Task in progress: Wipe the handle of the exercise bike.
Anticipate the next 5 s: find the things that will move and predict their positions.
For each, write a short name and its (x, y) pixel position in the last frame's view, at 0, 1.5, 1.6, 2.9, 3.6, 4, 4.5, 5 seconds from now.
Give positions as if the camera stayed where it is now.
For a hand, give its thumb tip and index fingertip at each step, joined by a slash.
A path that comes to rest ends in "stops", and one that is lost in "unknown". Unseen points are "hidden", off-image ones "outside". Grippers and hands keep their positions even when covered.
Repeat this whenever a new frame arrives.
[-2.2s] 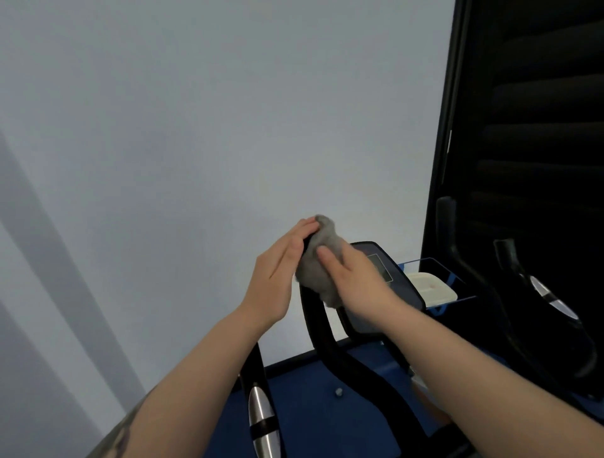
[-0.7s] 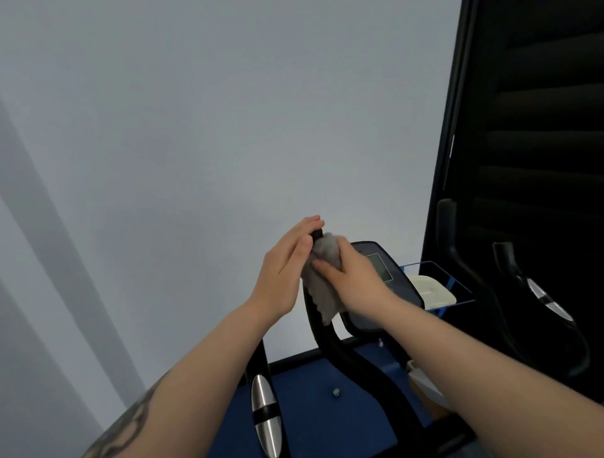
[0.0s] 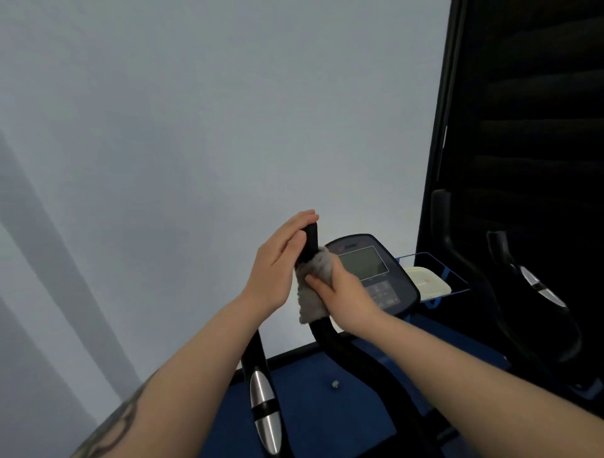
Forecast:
gray cleaning cloth: (313, 283) (311, 264) (311, 274) (382, 374) (398, 400) (407, 410) (434, 447) outside
left hand: (299, 234)/(316, 220) (301, 238)/(315, 220) (303, 240)/(314, 220) (306, 345)/(315, 338) (366, 451)/(391, 444) (370, 447)/(367, 431) (354, 440)/(364, 431) (356, 433)/(371, 430)
right hand: (306, 272)/(307, 256) (299, 243)/(300, 239) (302, 268)/(307, 263) (376, 375)/(376, 368) (398, 404)/(385, 378) (409, 439)/(395, 373) outside outside

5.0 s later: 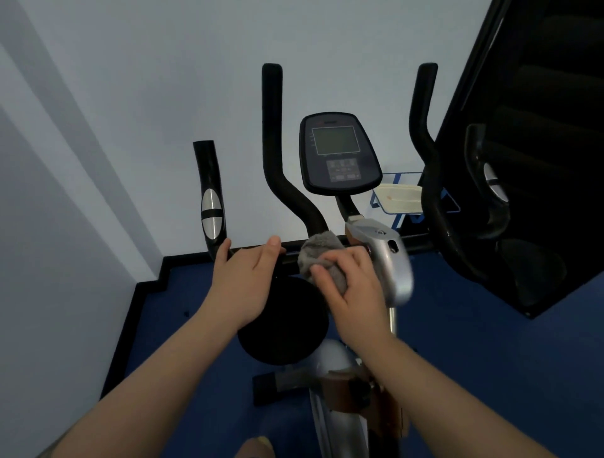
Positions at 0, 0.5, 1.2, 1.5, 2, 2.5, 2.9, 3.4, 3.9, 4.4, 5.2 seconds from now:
gray cleaning cloth: (322, 257) (317, 252) (311, 239) (310, 242) (308, 227) (314, 239) (313, 245) (313, 224) (309, 211) (312, 243) (317, 239)
left hand: (271, 232)/(293, 246) (271, 233)/(291, 245) (274, 235)/(288, 252) (277, 238)/(293, 243) (261, 232)/(253, 255) (249, 228)/(248, 254) (250, 230)/(245, 255) (249, 230)/(248, 254) (248, 230)/(247, 253) (253, 230)/(249, 255) (260, 226)/(252, 256)
right hand: (316, 266)/(316, 263) (314, 229)/(333, 247) (307, 220)/(323, 234) (307, 241)/(305, 239) (297, 207)/(308, 213) (296, 227)/(317, 232) (296, 235)/(311, 235) (300, 207)/(314, 214) (298, 195)/(310, 202) (302, 231)/(315, 237) (309, 219)/(320, 232)

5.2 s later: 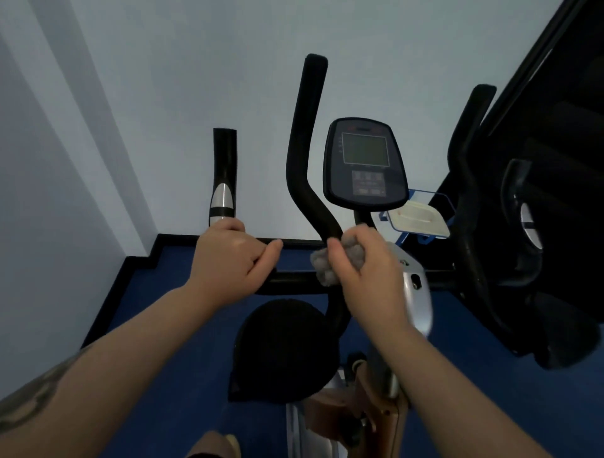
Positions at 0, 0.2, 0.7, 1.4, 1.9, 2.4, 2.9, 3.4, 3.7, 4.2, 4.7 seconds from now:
gray cleaning cloth: (335, 262) (338, 259) (370, 270) (366, 275) (363, 269) (305, 265) (283, 269) (269, 266) (261, 269) (268, 272) (234, 272)
left hand: (272, 235)/(258, 265) (275, 235)/(262, 266) (275, 236)/(266, 263) (275, 235)/(266, 263) (273, 235)/(264, 265) (245, 240)/(258, 239) (240, 242)/(252, 247) (235, 230)/(249, 231) (232, 220)/(241, 235) (226, 218)/(252, 221) (224, 217)/(249, 205)
right hand: (330, 239)/(340, 254) (337, 237)/(346, 248) (361, 256)/(358, 250) (368, 260)/(361, 264) (373, 242)/(361, 246) (293, 267)/(303, 237) (285, 265)/(299, 248) (264, 258)/(279, 250) (253, 260)/(267, 252) (264, 242)/(286, 249) (199, 291)/(239, 240)

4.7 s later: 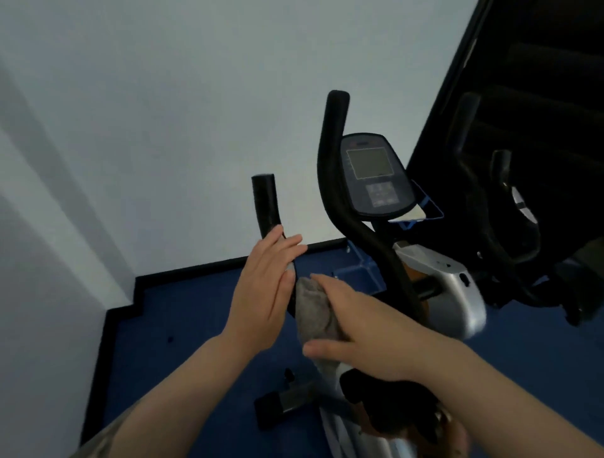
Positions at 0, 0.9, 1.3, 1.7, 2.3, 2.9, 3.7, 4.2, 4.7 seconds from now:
gray cleaning cloth: (317, 316) (330, 312) (322, 319) (317, 317) (296, 301) (270, 233) (270, 229) (309, 306) (334, 306)
left hand: (288, 264)/(301, 244) (288, 263)/(301, 252) (286, 264)/(301, 252) (289, 264)/(299, 245) (289, 229)/(283, 210) (265, 188)/(286, 174) (256, 181)/(276, 170) (265, 196)/(268, 164) (298, 237)/(279, 197)
right hand: (298, 346)/(303, 281) (310, 335)/(324, 312) (292, 324)/(301, 312) (284, 312)/(289, 301) (270, 276)/(292, 286) (259, 210)/(270, 222) (251, 216)/(267, 204) (282, 308)/(292, 294) (324, 327)/(331, 300)

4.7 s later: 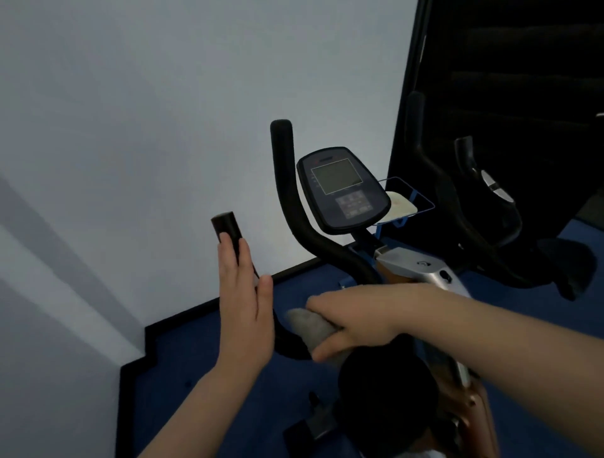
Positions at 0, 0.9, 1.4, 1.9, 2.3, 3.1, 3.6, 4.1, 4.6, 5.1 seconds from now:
gray cleaning cloth: (316, 332) (307, 340) (304, 326) (377, 352) (398, 367) (390, 357) (387, 362) (400, 380) (386, 363) (399, 376)
left hand: (265, 270)/(240, 234) (254, 290)/(241, 258) (254, 289)/(241, 257) (304, 338)/(306, 305) (339, 354)/(362, 342) (337, 360)/(363, 348) (337, 360)/(361, 346) (346, 358)/(367, 349) (361, 373)/(374, 345) (360, 375)/(373, 349)
right hand: (308, 357)/(314, 326) (273, 336)/(283, 342) (280, 323)/(294, 310) (354, 348)/(358, 313) (382, 357)/(395, 358) (384, 325)/(397, 334) (378, 328)/(396, 349) (399, 348)/(412, 366) (369, 325)/(386, 347) (396, 342)/(401, 365)

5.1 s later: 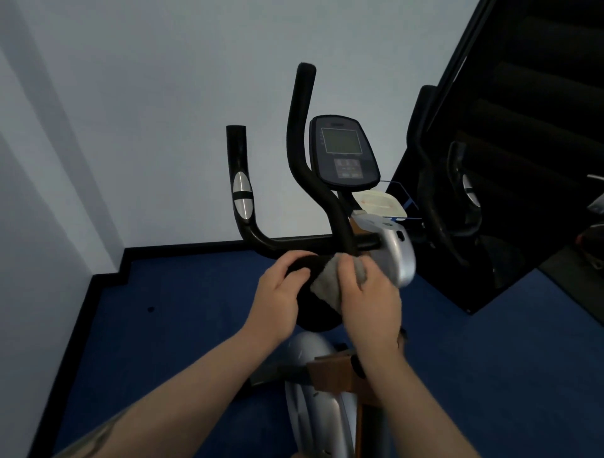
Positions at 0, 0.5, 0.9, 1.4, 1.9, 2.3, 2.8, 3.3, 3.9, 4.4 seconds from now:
gray cleaning cloth: (336, 280) (339, 287) (339, 285) (322, 270) (325, 268) (312, 268) (305, 291) (306, 291) (304, 270) (294, 281)
left hand: (307, 268)/(323, 258) (306, 264)/(321, 260) (303, 266)/(319, 260) (302, 268)/(311, 256) (307, 279)/(298, 272) (329, 294)/(289, 277) (331, 299)/(284, 270) (325, 297)/(288, 272) (333, 300)/(279, 272) (328, 302)/(278, 271)
right hand: (342, 253)/(341, 275) (355, 260)/(347, 286) (346, 260)/(348, 276) (311, 252)/(301, 233) (293, 259)/(294, 261) (279, 273)/(286, 278) (262, 298)/(286, 298) (291, 314)/(283, 297) (302, 295)/(279, 291) (288, 308)/(279, 293)

